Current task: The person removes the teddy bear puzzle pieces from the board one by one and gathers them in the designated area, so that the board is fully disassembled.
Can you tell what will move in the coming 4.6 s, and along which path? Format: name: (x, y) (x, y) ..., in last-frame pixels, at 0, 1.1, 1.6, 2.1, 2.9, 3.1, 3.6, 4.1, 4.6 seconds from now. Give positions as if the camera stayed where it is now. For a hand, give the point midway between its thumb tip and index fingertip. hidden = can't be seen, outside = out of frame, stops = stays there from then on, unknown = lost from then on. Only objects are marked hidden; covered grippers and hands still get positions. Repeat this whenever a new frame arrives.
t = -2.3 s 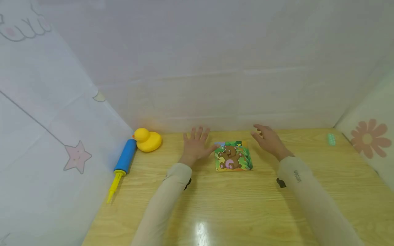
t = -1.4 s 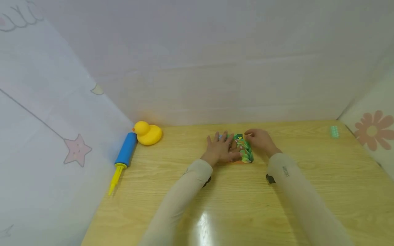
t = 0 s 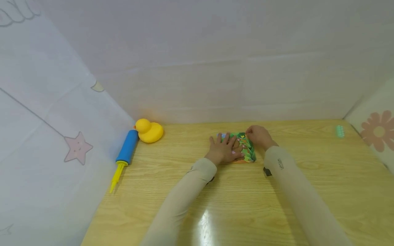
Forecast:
green corner puzzle piece with yellow spot: (243, 137) (243, 136) (243, 137) (243, 137) (243, 137) (243, 137) (245, 136) (256, 134) (268, 135)
right hand: (243, 133) (242, 133) (242, 133) (240, 133) (241, 133) (241, 133) (244, 131) (253, 129) (266, 130)

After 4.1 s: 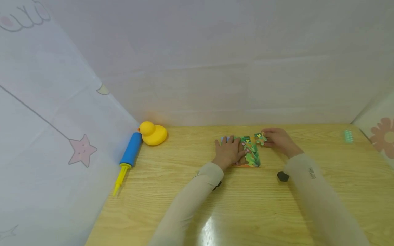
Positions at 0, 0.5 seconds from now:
green corner puzzle piece with yellow spot: (260, 138) (273, 139)
right hand: (258, 132) (270, 133)

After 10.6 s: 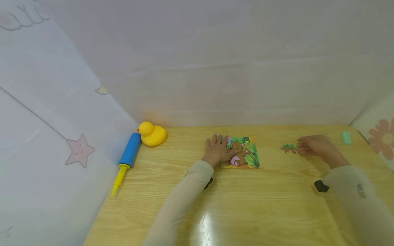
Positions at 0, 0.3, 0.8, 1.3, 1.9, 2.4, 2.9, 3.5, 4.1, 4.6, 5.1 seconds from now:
blue and green corner puzzle piece: (229, 141) (229, 141) (229, 141) (229, 141) (229, 141) (229, 141) (226, 143) (225, 143) (225, 142) (228, 142) (238, 140)
right hand: (294, 139) (284, 138) (256, 135) (236, 137) (228, 142) (227, 141) (228, 139) (226, 139) (227, 139) (230, 138) (237, 136)

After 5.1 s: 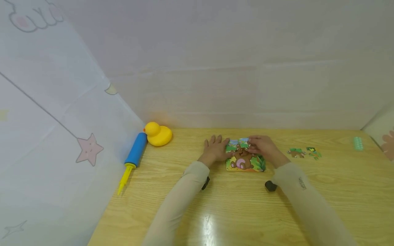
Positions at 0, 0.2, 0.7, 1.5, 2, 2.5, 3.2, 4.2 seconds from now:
blue and green corner puzzle piece: (244, 143) (248, 143) (256, 141) (276, 145) (279, 148) stops
left hand: (227, 145) (228, 146) (232, 147) (236, 149) (240, 151) stops
right hand: (244, 139) (247, 139) (255, 138) (273, 140) (277, 143) (279, 143) (281, 142) (273, 139)

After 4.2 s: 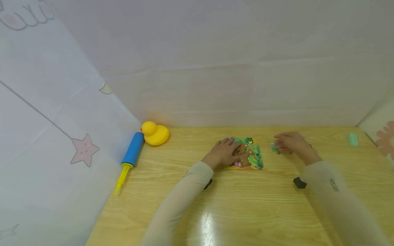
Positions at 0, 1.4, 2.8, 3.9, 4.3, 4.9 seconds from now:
leafy edge puzzle piece with bear paw: (254, 152) (254, 151) (254, 149) (282, 151) (296, 153) hidden
right hand: (270, 137) (251, 146) (251, 145) (279, 144) (291, 146) unknown

